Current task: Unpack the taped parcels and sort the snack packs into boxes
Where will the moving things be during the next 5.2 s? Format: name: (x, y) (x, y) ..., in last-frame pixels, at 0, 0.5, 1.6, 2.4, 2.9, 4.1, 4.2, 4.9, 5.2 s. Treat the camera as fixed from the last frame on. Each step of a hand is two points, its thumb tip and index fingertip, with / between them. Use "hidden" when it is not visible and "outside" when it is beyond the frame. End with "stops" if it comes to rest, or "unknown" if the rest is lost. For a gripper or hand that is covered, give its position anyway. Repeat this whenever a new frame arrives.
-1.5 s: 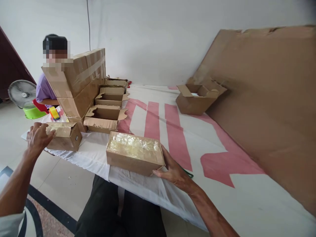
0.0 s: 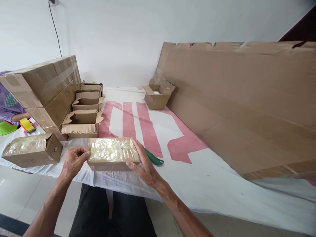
taped cardboard parcel box: (113, 153) (113, 155) (109, 158) (107, 162) (107, 162) (109, 158) (109, 157) (110, 163) (108, 159)
green utility knife: (153, 157) (153, 157) (147, 151) (102, 149) (99, 151) (160, 153) (156, 158) (159, 161) (160, 163)
left hand: (91, 152)/(87, 157) (89, 156)/(89, 156) (91, 160)/(93, 152) (89, 165)/(93, 154) (89, 164)/(94, 153) (92, 159)/(94, 147) (91, 159)/(93, 144) (92, 175)/(93, 139) (92, 168)/(95, 139)
right hand: (126, 160)/(131, 138) (125, 165)/(133, 142) (151, 155)/(151, 158) (109, 152)/(109, 154) (105, 151)/(110, 154) (166, 157)/(159, 151) (161, 164)/(156, 158) (122, 172)/(116, 135) (121, 164)/(115, 134)

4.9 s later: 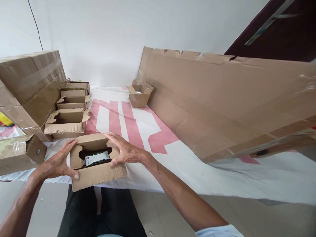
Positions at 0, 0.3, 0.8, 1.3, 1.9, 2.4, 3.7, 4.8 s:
taped cardboard parcel box: (97, 161) (95, 158) (99, 168) (102, 169) (102, 168) (101, 165) (98, 162) (98, 162)
green and white snack pack: (97, 158) (97, 158) (97, 158) (97, 158) (96, 166) (94, 167) (86, 138) (94, 118)
left hand: (79, 175)/(79, 139) (79, 168)/(81, 139) (84, 172)/(82, 143) (81, 157)/(85, 150) (91, 181)/(87, 144) (86, 180)/(87, 145) (95, 144)/(94, 125) (96, 130)/(98, 116)
right hand: (108, 169)/(102, 134) (107, 162)/(101, 133) (110, 159)/(108, 139) (116, 157)/(108, 144) (103, 164)/(103, 162) (104, 163)/(103, 163) (96, 134)/(90, 134) (95, 125)/(90, 117)

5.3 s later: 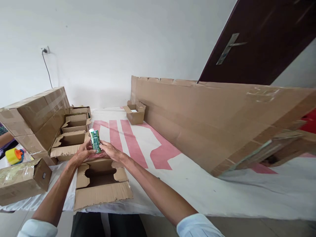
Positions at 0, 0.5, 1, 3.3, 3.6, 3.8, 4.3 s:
green and white snack pack: (95, 141) (96, 142) (96, 143) (120, 147) stops
open cardboard box: (69, 145) (69, 145) (69, 145) hidden (73, 140) (74, 137) (76, 131)
open cardboard box: (76, 125) (76, 125) (76, 125) (76, 125) (76, 125) (80, 121) (81, 116)
right hand: (96, 145)/(92, 143) (97, 147)/(95, 147) (97, 148)/(95, 148) (119, 153)/(118, 152) (118, 153)/(117, 151) stops

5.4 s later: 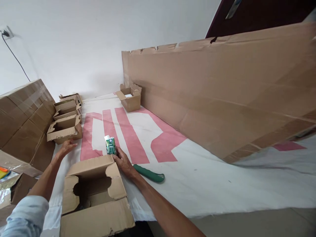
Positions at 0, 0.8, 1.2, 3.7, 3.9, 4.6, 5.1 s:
taped cardboard parcel box: (95, 196) (95, 196) (95, 196) (97, 197) (95, 197) (97, 203) (98, 210)
green and white snack pack: (111, 146) (96, 154) (72, 145) (65, 147) stops
left hand: (79, 142)/(76, 142) (90, 159)/(95, 151) (70, 150)/(69, 143) (84, 221)/(81, 202) (87, 215)/(82, 199) (86, 199)/(83, 182) (88, 206)/(84, 188)
right hand: (111, 155)/(109, 148) (107, 162)/(105, 154) (108, 160)/(105, 155) (110, 164)/(109, 160) (112, 159)/(110, 159) (117, 188)/(117, 157) (120, 197)/(118, 164)

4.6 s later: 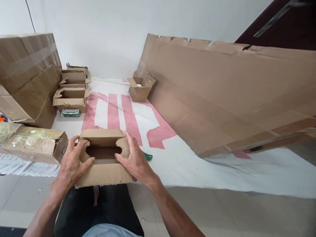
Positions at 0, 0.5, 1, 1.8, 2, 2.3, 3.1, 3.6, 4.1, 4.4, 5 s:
taped cardboard parcel box: (104, 157) (104, 162) (108, 160) (99, 138) (104, 121) (104, 112) stops
taped cardboard parcel box: (39, 144) (39, 144) (39, 144) (39, 144) (39, 144) (39, 144) (39, 144) (38, 149) (72, 156) (91, 157) (91, 158)
green utility knife: (147, 156) (147, 156) (147, 156) (147, 156) (147, 156) (147, 156) (130, 147) (136, 147) stops
left hand: (89, 156)/(88, 144) (89, 161)/(88, 148) (95, 162)/(95, 148) (83, 151)/(89, 146) (78, 152)/(83, 149) (74, 160)/(77, 159) (71, 166)/(76, 164) (41, 158)/(54, 134) (90, 160)/(92, 139) (101, 154)/(100, 136) (69, 154)/(72, 152)
right hand: (117, 153)/(123, 129) (118, 160)/(125, 133) (121, 152)/(126, 132) (110, 148)/(110, 129) (112, 133)/(120, 115) (111, 122)/(118, 106) (128, 147)/(127, 146) (136, 147)/(136, 147) (138, 149)/(138, 148) stops

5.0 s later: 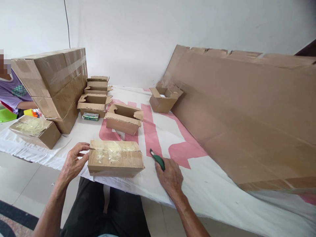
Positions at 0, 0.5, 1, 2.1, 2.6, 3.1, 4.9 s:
taped cardboard parcel box: (116, 158) (117, 158) (119, 159) (113, 152) (109, 156) (108, 156) (116, 151)
green utility knife: (159, 161) (159, 160) (160, 161) (135, 149) hidden hidden (136, 141)
left hand: (91, 152)/(93, 150) (96, 154)/(98, 151) (99, 149)/(101, 148) (95, 157)/(98, 146) (95, 160)/(100, 149) (95, 160)/(100, 149) (96, 154)/(100, 146)
right hand: (158, 163)/(158, 159) (158, 162)/(158, 160) (160, 162)/(161, 159) (142, 152)/(140, 149) (120, 151)/(113, 151) (114, 149)/(109, 151) (137, 142)/(140, 147)

